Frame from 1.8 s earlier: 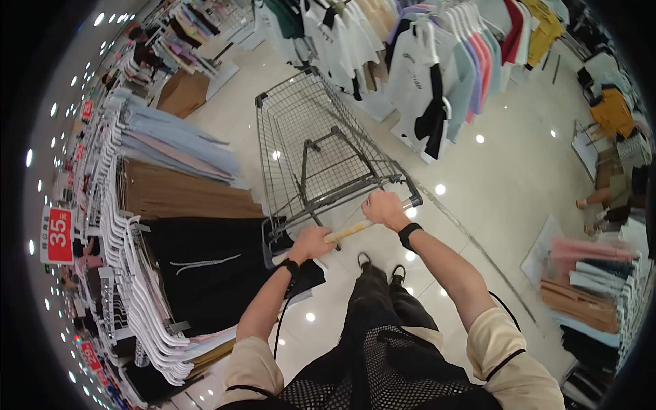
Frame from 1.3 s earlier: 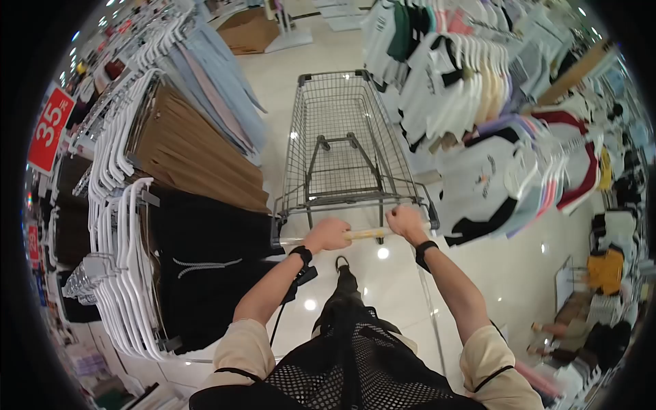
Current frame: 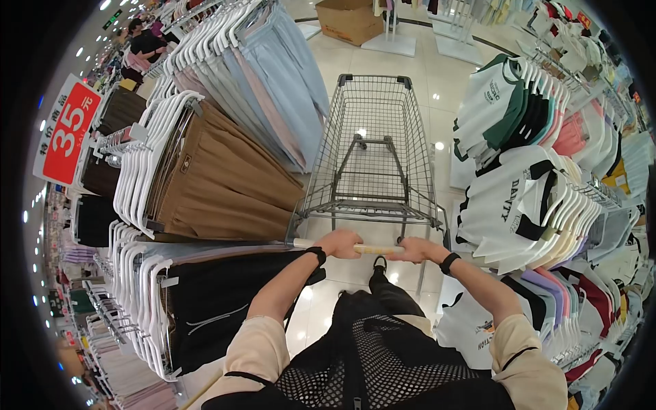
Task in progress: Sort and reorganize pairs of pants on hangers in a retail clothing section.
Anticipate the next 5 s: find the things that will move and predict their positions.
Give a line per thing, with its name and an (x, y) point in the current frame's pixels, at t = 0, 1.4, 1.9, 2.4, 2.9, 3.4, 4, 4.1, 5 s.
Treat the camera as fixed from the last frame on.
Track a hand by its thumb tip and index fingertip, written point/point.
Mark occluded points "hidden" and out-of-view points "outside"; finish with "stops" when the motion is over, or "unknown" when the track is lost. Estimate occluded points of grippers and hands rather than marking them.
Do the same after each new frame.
metal shopping cart: (371, 164) (363, 167) (359, 160) (349, 160) (347, 165) (344, 165) (343, 163) (343, 163) (352, 160)
black drawstring shorts on hanger: (220, 305) (220, 305) (220, 305) (224, 307) (237, 295) (241, 294) (194, 340) (194, 337) (212, 348)
left hand: (357, 256)/(357, 248) (299, 287)/(301, 278) (207, 362)/(202, 360) (234, 345)/(232, 341) (264, 337)/(265, 333) (279, 345)/(278, 342) (176, 384)/(166, 377) (177, 377)/(167, 372) (190, 380)/(188, 379)
right hand: (388, 256)/(406, 261) (373, 256)/(387, 248) (357, 247)/(371, 239) (338, 251)/(350, 243) (328, 252)/(335, 243) (323, 251)/(333, 244) (325, 253)/(335, 245) (325, 253)/(336, 244) (323, 252)/(330, 241)

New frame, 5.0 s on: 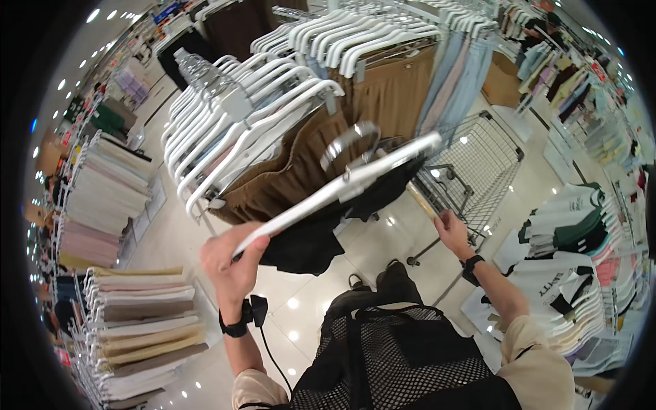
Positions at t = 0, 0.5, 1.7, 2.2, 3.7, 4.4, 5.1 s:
metal shopping cart: (469, 176) (472, 158) stops
black drawstring shorts on hanger: (333, 215) (375, 252) (454, 181) (422, 213) stops
brown shorts on hanger: (292, 174) (292, 174) (292, 174) (292, 174) (292, 198) (290, 210) (285, 210)
left hand: (267, 233)/(261, 231) (337, 247)/(329, 229) (373, 259)/(372, 240) (382, 273)/(379, 262) (302, 243)/(301, 240) (305, 289)/(308, 292) (297, 295)/(300, 293)
right hand: (437, 220)/(443, 215) (469, 253)/(490, 244) (524, 136)/(528, 148) (466, 177)/(473, 182) (445, 230)/(440, 205) (450, 228)/(448, 206) (447, 227)/(448, 203)

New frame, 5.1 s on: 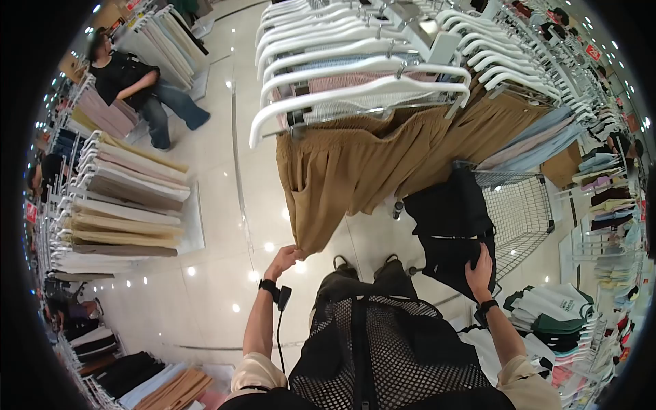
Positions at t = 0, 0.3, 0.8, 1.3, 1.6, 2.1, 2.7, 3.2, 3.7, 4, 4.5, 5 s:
black drawstring shorts on hanger: (451, 234) (460, 183) stops
brown shorts on hanger: (348, 169) (356, 167) (365, 163) (386, 207) (426, 222) (509, 256) (508, 236) (467, 239) (456, 238) stops
lilac shorts with white waistband on hanger: (343, 111) (343, 111) (343, 111) (343, 111) (343, 111) (343, 111) (343, 111) (343, 111) (343, 111) (343, 111) (355, 151) (359, 158)
left hand: (301, 252)/(303, 251) (301, 238)/(303, 230) (296, 239)/(299, 229) (314, 230)/(310, 212) (367, 246)/(368, 230) (425, 261)/(420, 262) (451, 211)/(449, 201) (433, 234)/(434, 220) (393, 248)/(392, 235) (358, 222)/(350, 204) (311, 188)/(283, 165) (337, 208)/(334, 191)
right hand: (470, 263)/(483, 243) (467, 184)/(499, 157) (457, 114)/(468, 113) (506, 212)/(515, 208) (548, 250)/(549, 256) (594, 283)/(587, 291) (582, 248)/(576, 257) (521, 234)/(519, 242) (495, 234)/(496, 229) (495, 196)/(491, 167) (434, 100)/(447, 78) (440, 108)/(453, 118)

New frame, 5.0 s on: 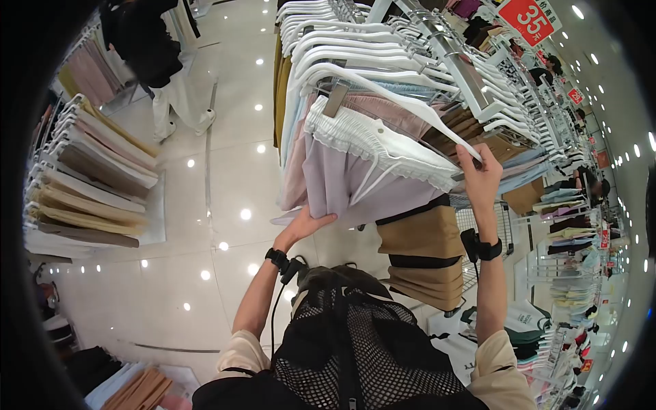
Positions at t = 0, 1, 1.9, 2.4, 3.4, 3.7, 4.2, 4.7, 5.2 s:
lilac shorts with white waistband on hanger: (369, 174) (356, 182) (406, 215) (440, 267) (448, 252) (412, 256) stops
pink shorts on hanger: (374, 113) (374, 113) (374, 113) (374, 113) (374, 113) (374, 113) (374, 113) (374, 113) (350, 131)
left hand: (336, 217)/(330, 200) (273, 274)/(271, 276) (304, 247)/(294, 225) (380, 268)/(391, 248) (410, 232)/(410, 214) (409, 238)/(410, 226) (384, 236)/(382, 221) (300, 176)/(266, 156) (300, 166)/(293, 162)
right hand: (458, 147)/(464, 156) (459, 147)/(465, 158) (509, 237)/(510, 242) (532, 307)/(527, 314) (508, 255)/(503, 265) (467, 255)/(470, 260) (449, 271)/(447, 263) (451, 244)/(453, 226) (442, 124)/(458, 94)

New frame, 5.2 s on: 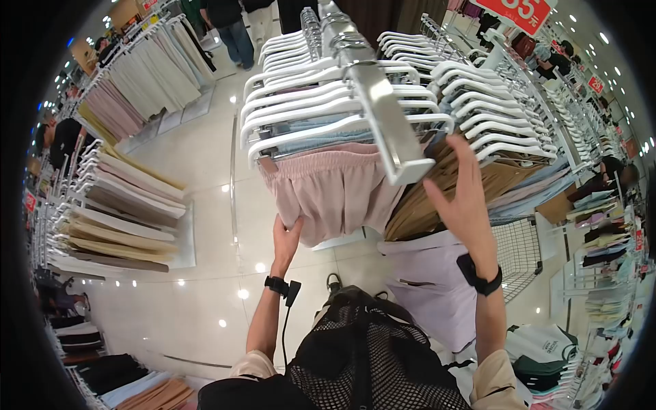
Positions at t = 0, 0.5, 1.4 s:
left hand: (301, 217)/(297, 210) (311, 250)/(314, 244) (303, 309)/(303, 308)
right hand: (432, 179)/(450, 138) (401, 133)/(415, 117) (404, 140)/(404, 128)

